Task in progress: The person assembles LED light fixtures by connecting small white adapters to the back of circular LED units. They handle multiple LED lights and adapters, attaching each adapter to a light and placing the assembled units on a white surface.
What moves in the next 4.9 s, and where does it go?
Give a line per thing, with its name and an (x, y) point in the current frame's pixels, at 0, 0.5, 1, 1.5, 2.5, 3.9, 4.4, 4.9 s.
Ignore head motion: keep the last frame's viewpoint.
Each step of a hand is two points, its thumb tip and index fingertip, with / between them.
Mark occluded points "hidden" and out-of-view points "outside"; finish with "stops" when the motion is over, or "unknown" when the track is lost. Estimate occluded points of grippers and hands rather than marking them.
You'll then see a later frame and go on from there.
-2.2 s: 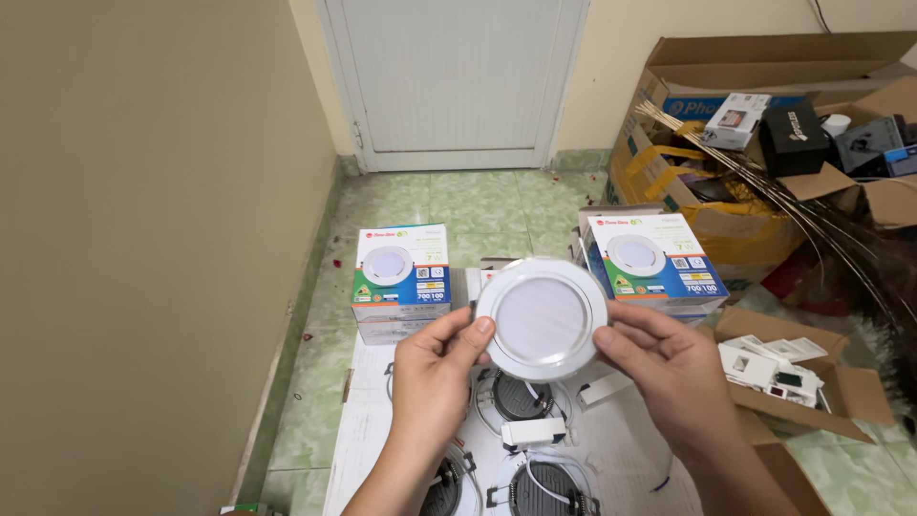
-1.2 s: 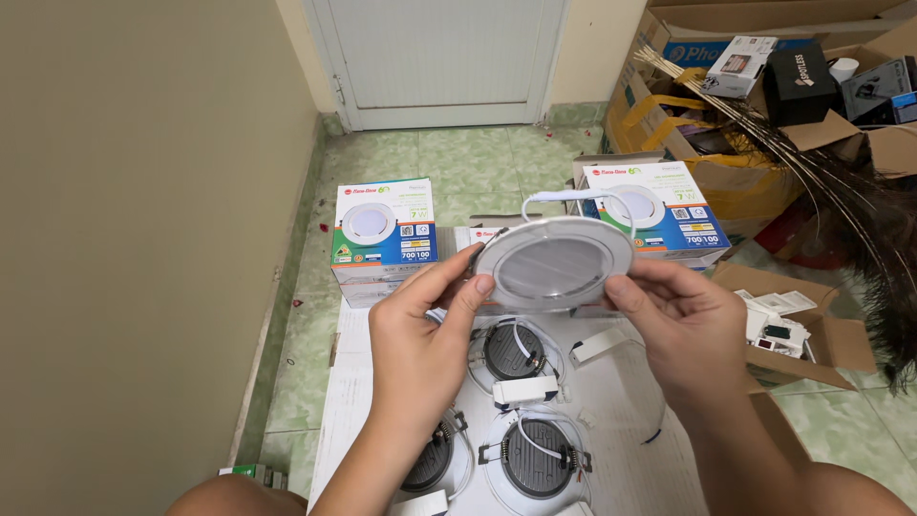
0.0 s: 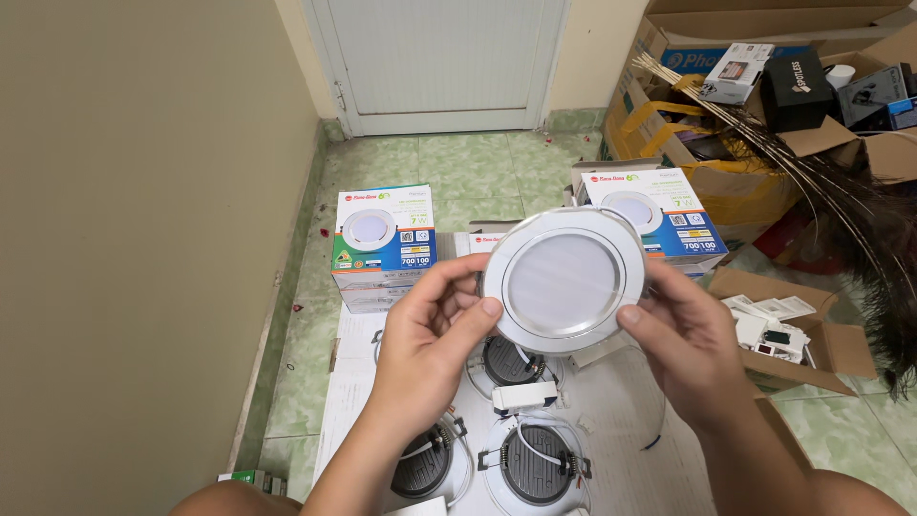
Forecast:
round white LED downlight: (563, 280) (566, 300) (555, 315) (561, 330) (549, 285) (560, 296) (583, 337) (578, 315)
left hand: (497, 307)/(491, 261) (497, 314)/(499, 281) (481, 312)/(487, 296) (488, 318)/(490, 298) (494, 303)/(485, 288) (503, 314)/(493, 272) (570, 359)/(575, 317) (523, 331)/(524, 290)
right hand: (623, 315)/(616, 253) (619, 329)/(661, 220) (670, 328)/(608, 284) (633, 345)/(627, 276) (610, 300)/(595, 286) (603, 312)/(609, 269) (539, 353)/(545, 332) (587, 333)/(600, 280)

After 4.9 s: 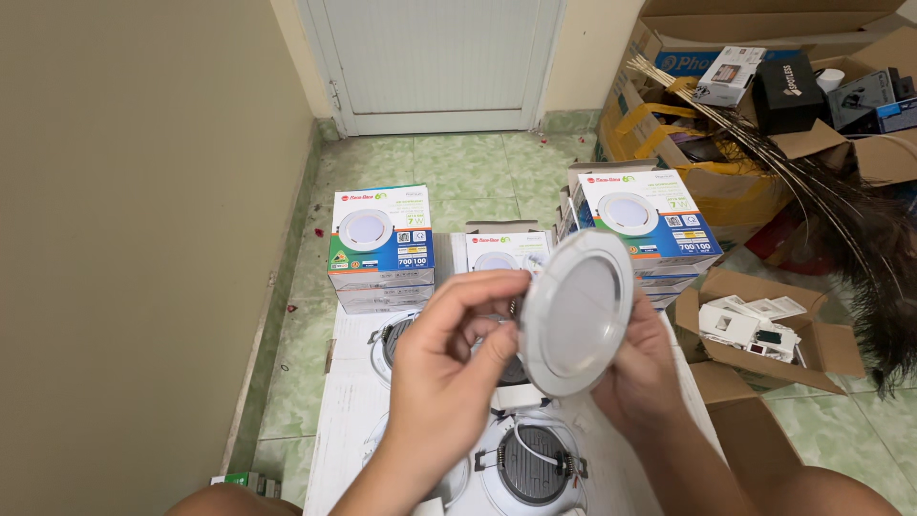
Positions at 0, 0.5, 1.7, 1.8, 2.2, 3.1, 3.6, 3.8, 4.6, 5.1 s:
round white LED downlight: (576, 312) (562, 289) (589, 304) (593, 296) (557, 274) (546, 281) (563, 285) (567, 290) (542, 290) (547, 288)
left hand: (522, 328)/(524, 287) (497, 301)/(486, 256) (509, 322)/(489, 253) (518, 325)/(504, 262) (502, 307)/(481, 260) (519, 315)/(481, 274) (524, 316)/(487, 260) (525, 315)/(489, 262) (484, 287)/(479, 254) (473, 277)/(484, 283)
right hand: (584, 330)/(597, 278) (615, 306)/(623, 260) (663, 324)/(677, 267) (661, 312)/(674, 243) (599, 326)/(593, 271) (586, 311)/(592, 292) (591, 325)/(619, 257) (592, 327)/(621, 261) (618, 294)/(602, 270) (633, 278)/(590, 304)

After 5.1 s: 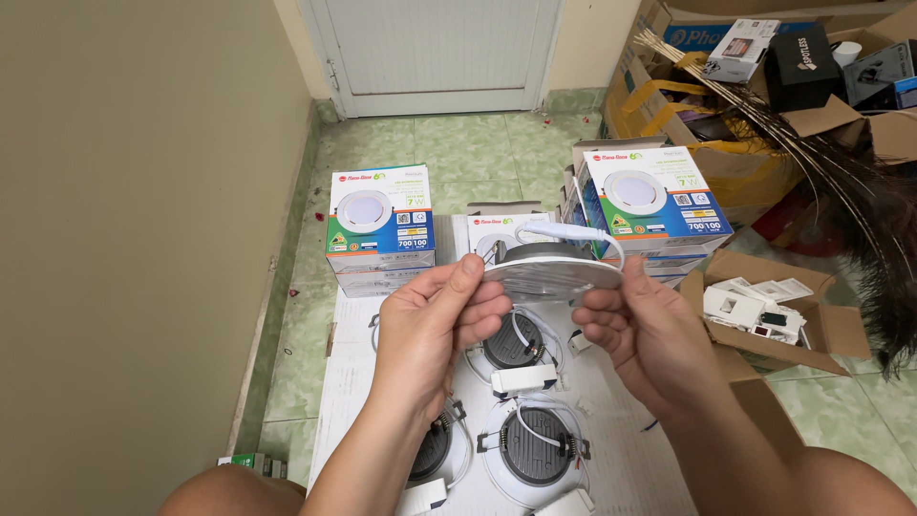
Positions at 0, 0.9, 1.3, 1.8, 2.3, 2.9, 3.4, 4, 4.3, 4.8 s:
round white LED downlight: (550, 272) (555, 251) (586, 275) (588, 272) (550, 248) (521, 289) (556, 254) (539, 268) (527, 284) (513, 347)
left hand: (474, 261)/(486, 267) (498, 283)/(477, 245) (595, 350)/(574, 324) (574, 333)/(562, 321) (490, 276)/(479, 270) (539, 325)/(545, 295) (497, 287)/(484, 272) (492, 295)/(498, 293) (484, 310)/(480, 313) (478, 356)/(469, 357)
right hand: (639, 261)/(595, 288) (614, 281)/(611, 259) (568, 313)/(556, 296) (578, 301)/(564, 296) (607, 287)/(603, 285) (524, 358)/(552, 343) (608, 296)/(612, 281) (602, 288)/(589, 294) (613, 286)/(580, 293) (625, 329)/(599, 313)

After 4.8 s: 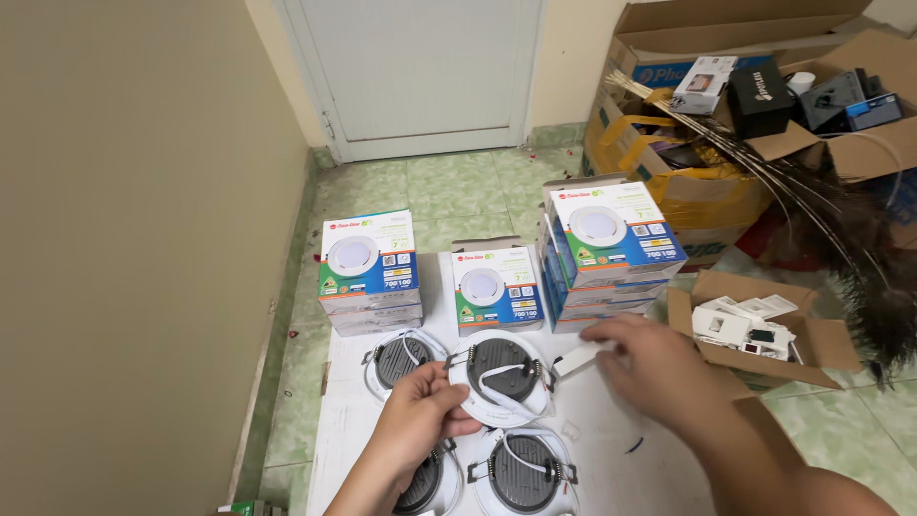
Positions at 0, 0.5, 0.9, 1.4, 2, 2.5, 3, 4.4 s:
round white LED downlight: (500, 377) (507, 382) (514, 383) (491, 404) stops
small white adapter with cable: (577, 358) (584, 359) (589, 323) (513, 328) (497, 334) (508, 331) (503, 331) (512, 330)
left hand: (467, 387)/(459, 389) (477, 395)/(462, 369) (471, 378)/(472, 358) (483, 300)/(539, 282) (475, 306)/(533, 306) (491, 321)/(514, 287) (492, 324)/(512, 292) (502, 331)/(505, 290)
right hand: (606, 354)/(581, 339) (588, 367)/(576, 346) (576, 366)/(590, 318) (500, 386)/(544, 355) (490, 380)/(531, 338) (526, 366)/(524, 332) (542, 356)/(519, 330) (534, 363)/(511, 337)

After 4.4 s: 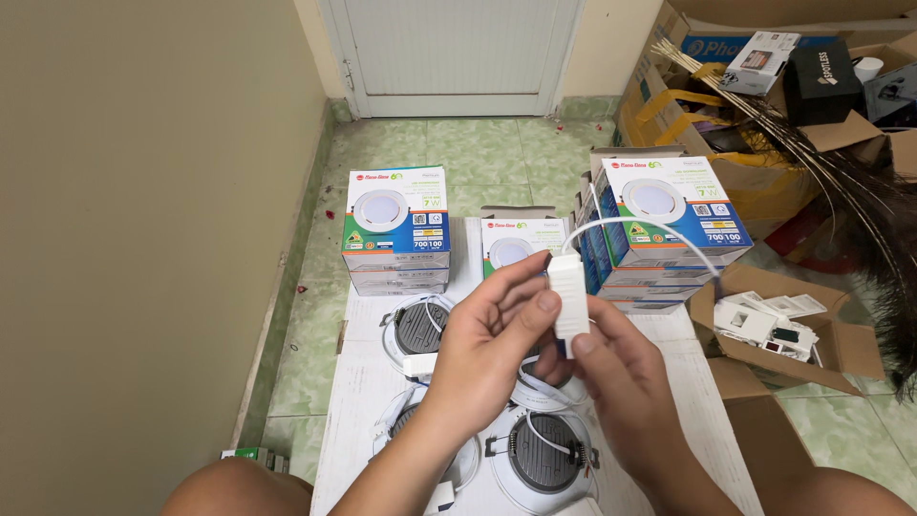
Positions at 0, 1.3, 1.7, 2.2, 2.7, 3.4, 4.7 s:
round white LED downlight: (542, 381) (542, 381) (542, 381) (542, 381) (542, 381) (542, 381) (538, 360)
small white adapter with cable: (569, 300) (559, 300) (563, 325) (565, 302) (562, 324) (591, 308) (733, 318)
left hand: (548, 301)/(549, 258) (556, 306)/(532, 255) (563, 308)/(556, 269) (526, 284)/(548, 329) (530, 287)/(547, 287) (580, 333)/(582, 281) (512, 344)/(492, 342)
right hand: (576, 339)/(550, 309) (582, 332)/(561, 298) (611, 346)/(580, 307) (608, 350)/(582, 286) (618, 338)/(563, 298) (585, 340)/(597, 297) (723, 333)/(709, 304)

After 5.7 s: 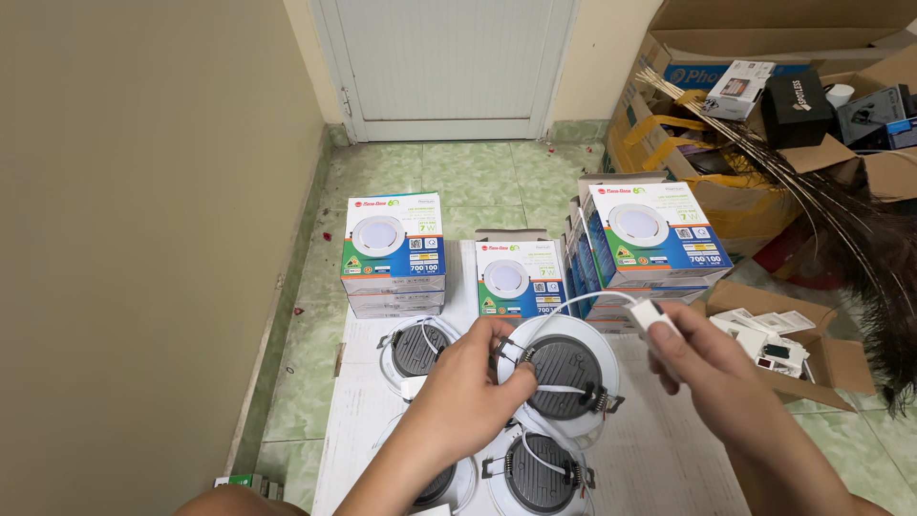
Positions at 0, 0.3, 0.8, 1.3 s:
round white LED downlight: (560, 377) (569, 388) (572, 387) (583, 376)
small white adapter with cable: (656, 325) (642, 349) (610, 343) (602, 322)
left hand: (528, 369)/(519, 343) (537, 384)/(528, 357) (536, 374)/(526, 358) (556, 363)/(534, 353)
right hand: (659, 327)/(636, 323) (632, 346)/(623, 327) (616, 343)/(587, 319) (631, 325)/(599, 314)

